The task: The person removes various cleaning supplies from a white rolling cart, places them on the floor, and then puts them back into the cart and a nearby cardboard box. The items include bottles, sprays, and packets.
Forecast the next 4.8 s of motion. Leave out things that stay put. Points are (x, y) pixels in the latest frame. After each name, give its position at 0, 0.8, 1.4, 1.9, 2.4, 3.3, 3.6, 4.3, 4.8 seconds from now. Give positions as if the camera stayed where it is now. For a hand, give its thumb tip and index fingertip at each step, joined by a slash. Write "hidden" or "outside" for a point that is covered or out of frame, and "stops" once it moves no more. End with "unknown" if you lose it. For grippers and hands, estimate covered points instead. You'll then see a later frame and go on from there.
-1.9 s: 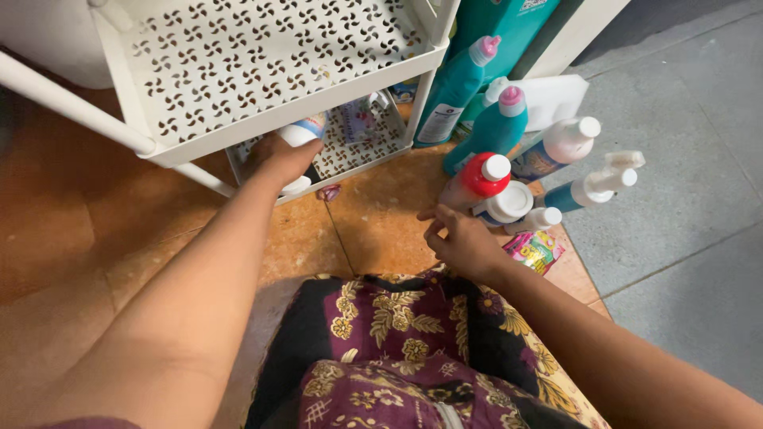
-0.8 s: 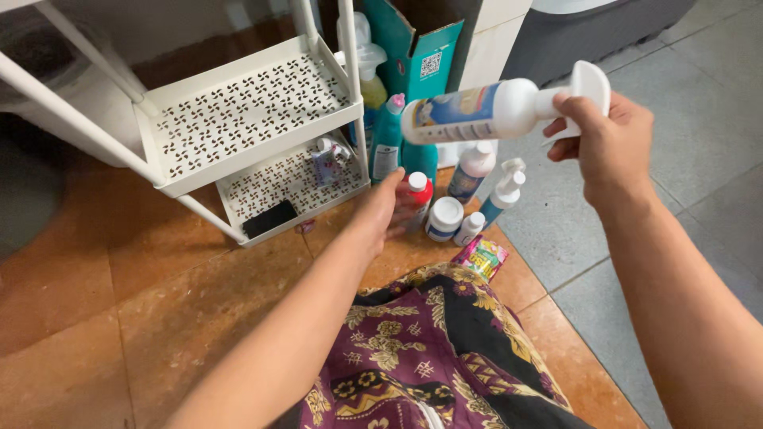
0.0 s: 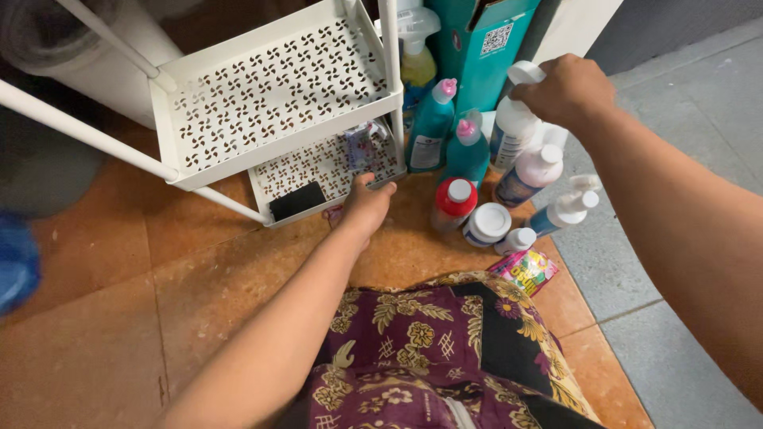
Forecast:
white tiered rolling cart: (280, 119) (280, 119) (279, 117) (185, 184) (171, 188) stops
purple packet: (359, 149) (359, 149) (359, 149) (359, 149) (359, 149) (257, 214) (313, 219) (385, 204) (392, 202)
white spray nozzle: (349, 126) (349, 126) (349, 126) (349, 126) (349, 126) (349, 126) (349, 126) (270, 172) (240, 201)
left hand: (392, 185)/(370, 175) (350, 197)/(330, 186) (208, 185)/(209, 198) (129, 265)/(124, 265) (255, 256)/(231, 261) (270, 219)/(266, 220) (325, 225)/(331, 219) (289, 192)/(288, 192) (246, 217)/(252, 212)
right hand: (514, 97)/(536, 86) (507, 101)/(524, 100) (387, 176)/(388, 132) (313, 171)/(310, 130) (369, 204)/(361, 187) (386, 213)/(378, 208) (368, 213)/(371, 211) (391, 215)/(396, 219) (398, 211)/(400, 218)

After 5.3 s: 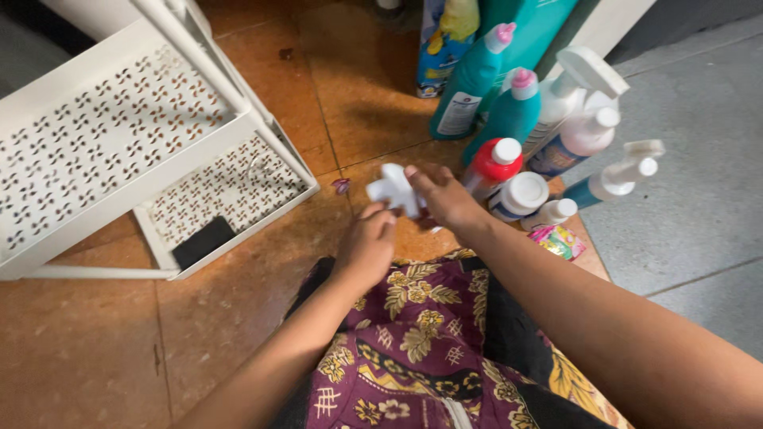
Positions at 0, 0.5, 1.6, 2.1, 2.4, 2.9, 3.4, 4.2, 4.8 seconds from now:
white tiered rolling cart: (125, 161) (125, 161) (123, 158) (163, 94) (192, 69) (193, 71) (183, 74) (155, 95) (155, 95)
purple packet: (420, 210) (413, 199) (361, 237) stops
white spray nozzle: (395, 191) (435, 159) hidden (380, 200) stops
left hand: (389, 223)/(391, 225) (364, 187)/(355, 173) (114, 233)/(69, 231) (121, 143)/(116, 146) (132, 107)/(127, 107) (134, 110)/(139, 117) (137, 103)/(124, 118) (268, 197)/(250, 177) (252, 168)/(249, 147)
right hand: (416, 183)/(434, 171) (432, 219)/(420, 181) (283, 123)/(299, 86) (340, 105)/(362, 43) (349, 105)/(377, 36) (378, 110)/(397, 30) (363, 158)/(367, 123) (383, 119)/(383, 113) (358, 149)/(360, 146)

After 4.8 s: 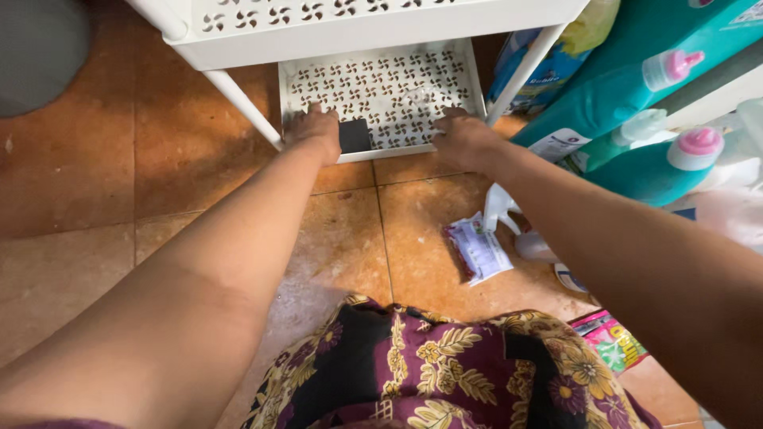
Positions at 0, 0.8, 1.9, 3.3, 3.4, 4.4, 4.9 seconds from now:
white spray bottle with blue label: (733, 149) (733, 149) (733, 149) (733, 149) (733, 149) outside outside
black sponge: (351, 136) (386, 165) (386, 151) outside outside outside outside
left hand: (333, 147)/(333, 123) (378, 182)/(364, 164) (385, 150)/(359, 136) outside outside (614, 212)/(615, 159) outside
right hand: (447, 151)/(447, 147) (473, 158)/(476, 149) (478, 168)/(462, 122) outside outside outside unknown

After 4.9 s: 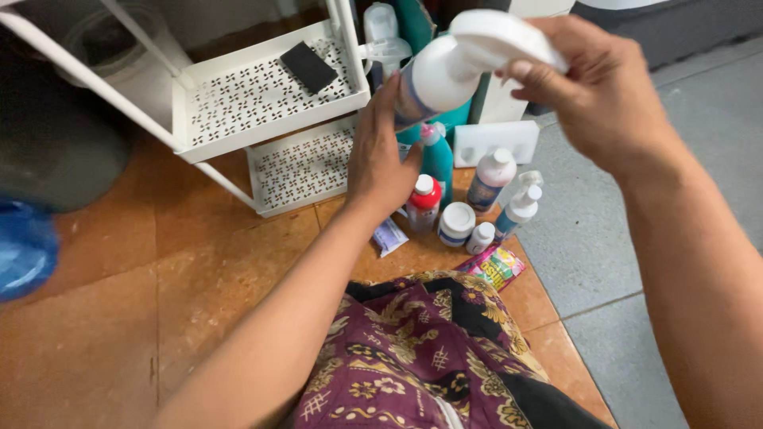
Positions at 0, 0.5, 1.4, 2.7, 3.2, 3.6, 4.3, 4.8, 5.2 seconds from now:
white spray bottle with blue label: (441, 74) (331, 195) (257, 146) (229, 140) (214, 155) stops
pale pink bottle with white cap: (491, 179) (491, 179) (491, 179) (491, 179) (491, 179) (491, 179) (461, 176) (377, 103) (284, 172)
left hand: (422, 141)/(394, 75) (341, 219)/(321, 172) (300, 162)/(278, 132) (293, 158)/(266, 154) (297, 184)/(286, 179) (347, 184)/(333, 152) (392, 181)/(388, 143) (384, 165)/(351, 100) (316, 195)/(292, 144)
right hand: (510, 63)/(503, 34) (352, 194)/(333, 176) (348, 199)/(349, 168) (351, 197)/(352, 179) (363, 203)/(362, 196) (397, 183)/(407, 173) (476, 158)/(494, 147) (417, 82)/(425, 77) (293, 165)/(281, 142)

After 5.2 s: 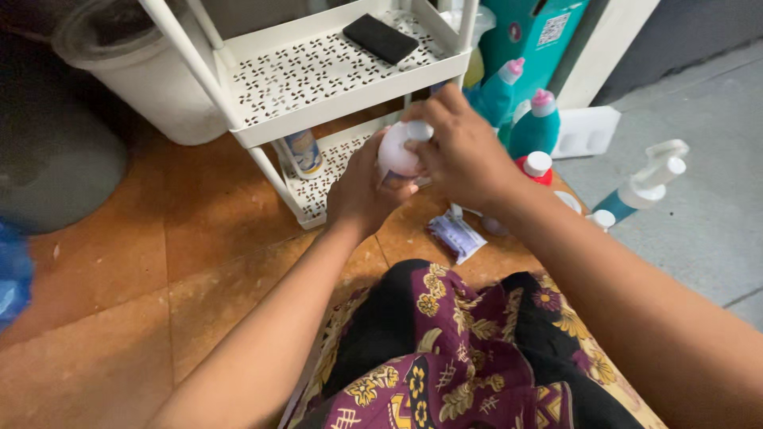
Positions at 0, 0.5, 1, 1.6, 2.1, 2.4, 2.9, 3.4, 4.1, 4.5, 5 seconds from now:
pale pink bottle with white cap: (402, 155) (312, 156) (313, 154) (316, 152) (303, 150) (301, 148) (308, 156) stops
red bottle with white cap: (531, 174) (531, 174) (531, 174) (531, 174) (531, 174) (531, 174) (531, 174) (531, 174) (526, 189) (508, 158) (401, 164)
left hand: (413, 190)/(383, 126) (334, 176)/(294, 148) (337, 173)/(312, 159) (310, 177)/(302, 183) (308, 176)/(301, 183) (305, 176)/(300, 183) (301, 181)/(298, 186) (324, 210)/(305, 207) (498, 209)/(489, 171) (504, 206)/(473, 150) (370, 118)/(428, 139)
right hand: (413, 145)/(404, 112) (408, 191)/(392, 158) (389, 196)/(386, 165) (333, 181)/(344, 143) (320, 184)/(335, 140) (316, 177)/(328, 134) (319, 185)/(343, 149) (513, 124)/(510, 117) (514, 200)/(546, 155) (495, 148)/(533, 126) (430, 144)/(421, 143)

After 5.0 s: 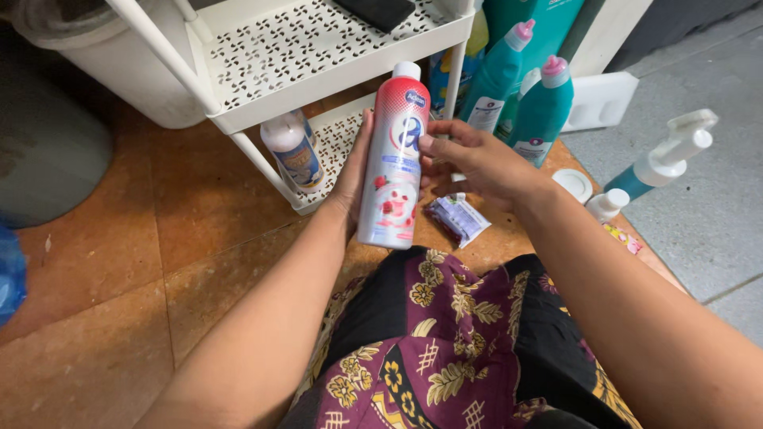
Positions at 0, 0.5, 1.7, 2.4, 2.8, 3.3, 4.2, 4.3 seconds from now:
red bottle with white cap: (396, 161) (414, 141) (336, 124) stops
teal and white pump bottle: (653, 168) (653, 168) (653, 168) (627, 168) (742, 110) (488, 122) (384, 150) (376, 152)
left hand: (363, 109)/(426, 133) (346, 174)/(330, 190) (305, 163)/(298, 178) (444, 171)/(440, 178) (522, 180)/(513, 170) (484, 175)/(456, 137) (353, 204)/(341, 186) (348, 199)/(339, 184)
right hand: (428, 139)/(419, 136) (411, 138)/(423, 127) (393, 144)/(398, 132) (606, 177)/(655, 164) (728, 102)/outside (487, 104)/(491, 124) (384, 175)/(389, 141) (378, 173)/(381, 140)

